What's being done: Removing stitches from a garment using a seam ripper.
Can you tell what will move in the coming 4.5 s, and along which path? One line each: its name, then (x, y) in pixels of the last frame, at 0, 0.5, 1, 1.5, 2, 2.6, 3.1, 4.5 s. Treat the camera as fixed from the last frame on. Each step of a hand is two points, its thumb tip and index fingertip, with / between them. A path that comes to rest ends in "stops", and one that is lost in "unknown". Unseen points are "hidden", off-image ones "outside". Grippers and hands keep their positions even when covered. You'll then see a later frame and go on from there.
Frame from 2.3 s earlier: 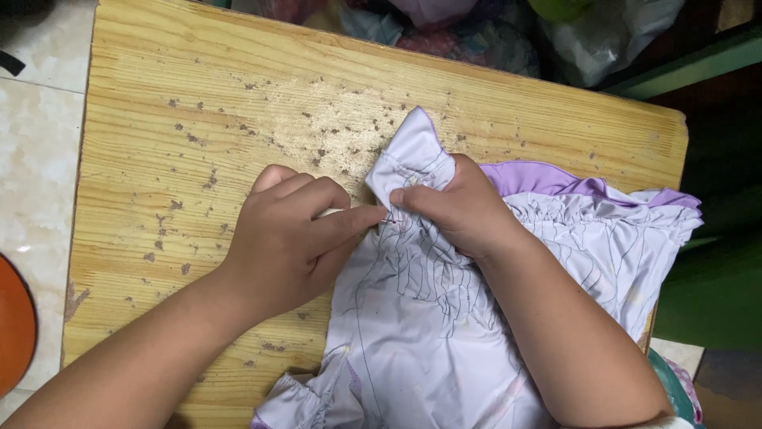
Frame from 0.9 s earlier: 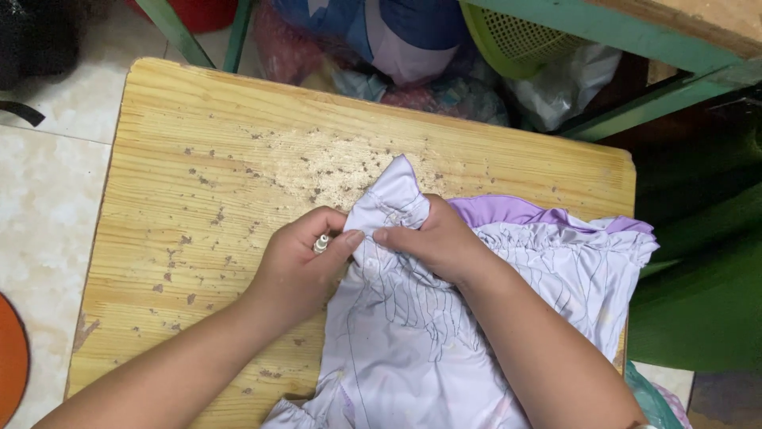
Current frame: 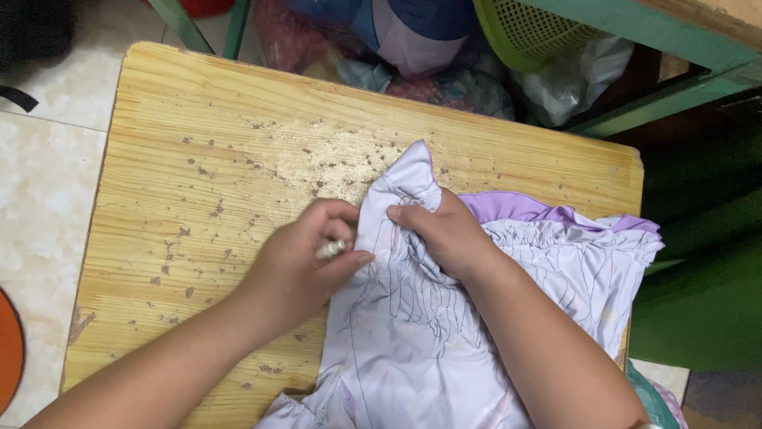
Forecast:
white-handled seam ripper: (332, 249) (344, 230) (329, 228) (337, 237) (360, 265) (349, 251) (341, 240) (350, 232)
left hand: (363, 259)/(355, 219) (325, 245)/(348, 224) (327, 240)/(356, 224) (351, 248)/(370, 240) (367, 269)/(389, 271) (382, 292)/(397, 295) (366, 248)/(363, 260) (339, 237)/(350, 228)
right hand: (395, 219)/(388, 201) (393, 215)/(389, 211) (390, 217)/(387, 207) (389, 218)/(390, 211) (384, 230)/(389, 220) (383, 220)/(386, 212) (385, 231)/(381, 201) (385, 217)/(385, 207)

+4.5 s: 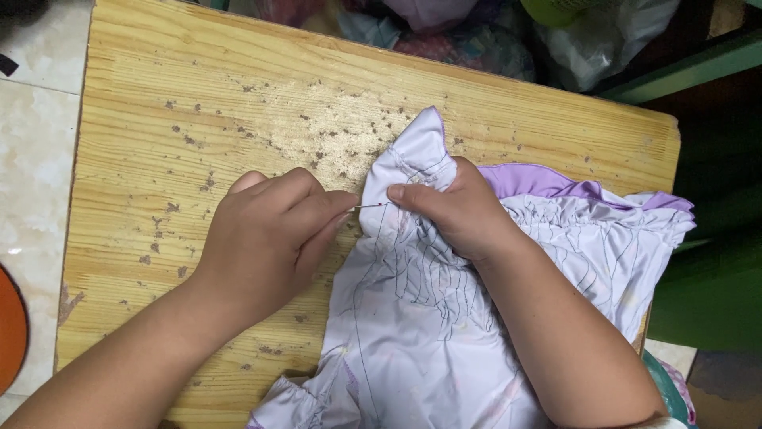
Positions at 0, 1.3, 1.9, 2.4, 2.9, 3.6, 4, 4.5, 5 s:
white-handled seam ripper: (352, 209) (335, 202) (334, 204) (347, 207) (362, 210) (337, 206) stops
left hand: (340, 213)/(352, 204) (321, 214)/(364, 201) (327, 216)/(366, 204) (353, 234)/(391, 223) (324, 213)/(361, 207) (333, 220)/(369, 211) (378, 290)/(401, 291) (326, 229)/(363, 205) (327, 215)/(366, 205)

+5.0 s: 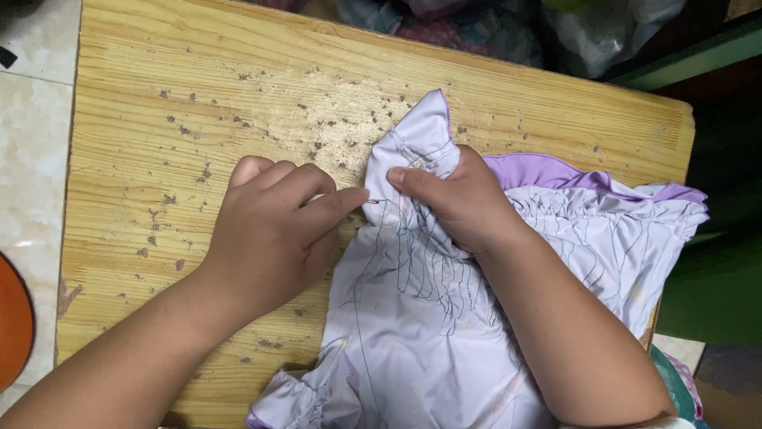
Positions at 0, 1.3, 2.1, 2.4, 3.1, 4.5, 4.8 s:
white-handled seam ripper: (329, 197) (329, 193) (383, 216) (367, 210) (330, 197) (334, 201) (374, 211)
left hand: (324, 207)/(363, 196) (321, 206)/(363, 192) (356, 224)/(386, 225) (390, 304)/(400, 298) (330, 217)/(362, 197) (343, 214)/(368, 200) (348, 213)/(374, 204)
right hand: (391, 176)/(392, 170) (384, 186)/(390, 163) (381, 188)/(388, 170) (384, 188)/(390, 168) (382, 184)/(389, 168) stops

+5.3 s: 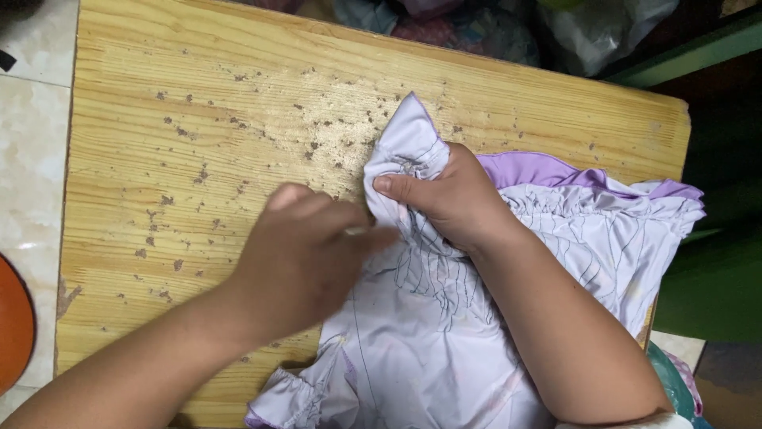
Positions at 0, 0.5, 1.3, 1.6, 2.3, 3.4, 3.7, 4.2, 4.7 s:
white-handled seam ripper: (357, 231) hidden hidden (334, 218) (340, 235) (329, 205) (332, 205) (330, 210) (323, 208)
left hand: (367, 235)/(392, 231) (375, 265)/(407, 267) (374, 282)/(404, 282) (353, 225)/(369, 213) (369, 247)/(362, 257) (331, 221)/(363, 196) (324, 222)/(365, 199) (362, 230)/(384, 223) (352, 226)/(366, 223)
right hand: (378, 186)/(387, 174) (380, 177)/(397, 175) (391, 152)/(395, 146) (394, 145)/(401, 145) (393, 163)/(393, 149) (386, 179)/(394, 165) (384, 179)/(391, 167) (381, 179)/(390, 166) (381, 175)/(386, 163)

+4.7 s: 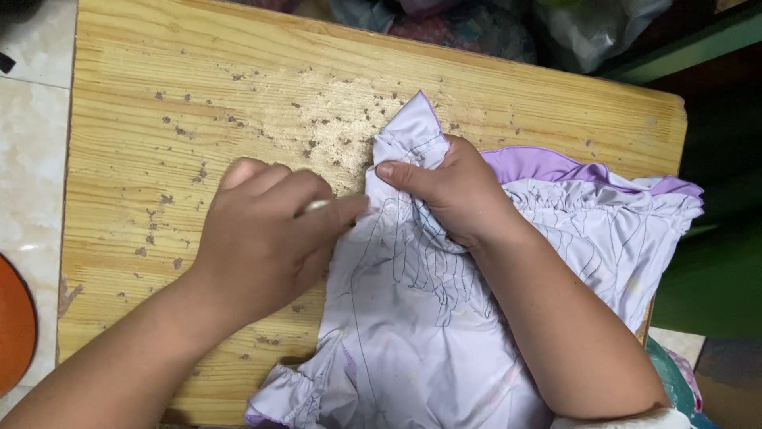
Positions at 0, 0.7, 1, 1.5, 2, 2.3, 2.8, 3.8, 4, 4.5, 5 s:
white-handled seam ripper: (323, 205) (328, 199) (335, 204) (332, 205) (330, 206) (329, 202) (330, 203) (326, 200) (330, 203) (346, 205) (362, 207)
left hand: (352, 222)/(365, 219) (346, 206)/(364, 196) (352, 211)/(373, 206) (377, 261)/(412, 269) (342, 210)/(366, 206) (348, 208)/(365, 201) (358, 210)/(371, 207) (348, 205)/(365, 202) (353, 207)/(374, 205) (364, 212)/(401, 226) (344, 215)/(370, 206)
right hand: (380, 173)/(385, 161) (380, 173)/(389, 165) (379, 173)/(387, 163) (377, 172)/(387, 169) (380, 166)/(388, 164) (380, 165)/(387, 164) (380, 165)/(386, 163) (382, 160)/(389, 163) (382, 159)/(388, 162) (381, 162)/(389, 170) (390, 154)/(392, 160)

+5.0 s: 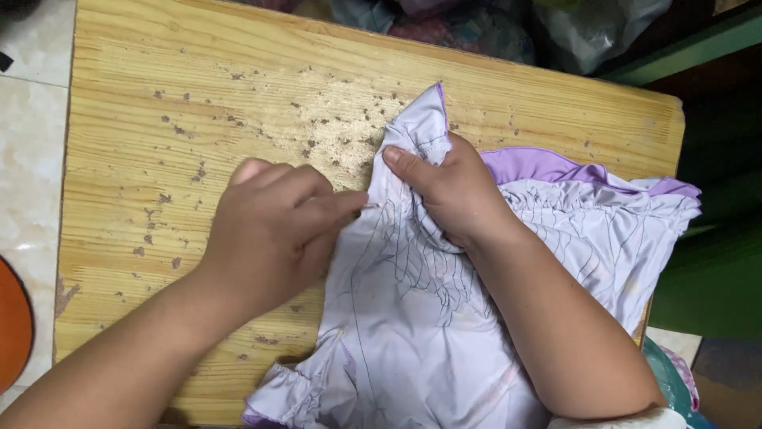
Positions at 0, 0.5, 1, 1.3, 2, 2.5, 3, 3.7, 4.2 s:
white-handled seam ripper: (361, 207) (362, 206) (348, 216) (340, 221) (348, 245) (331, 216) (353, 222) (357, 217) (354, 210)
left hand: (342, 215)/(369, 206) (348, 204)/(368, 201) (380, 318)/(399, 325) (377, 229)/(351, 250) (351, 251)/(349, 248) (347, 235)/(333, 209) (346, 224)/(332, 230) (353, 224)/(355, 213) (358, 221)/(354, 223)
right hand: (389, 154)/(391, 161) (385, 155)/(388, 159) (390, 149)/(396, 158) (401, 144)/(406, 146) (397, 208)/(395, 195) (394, 205)/(390, 183) (388, 210)/(387, 198) (390, 205)/(398, 191) (392, 206)/(398, 191)

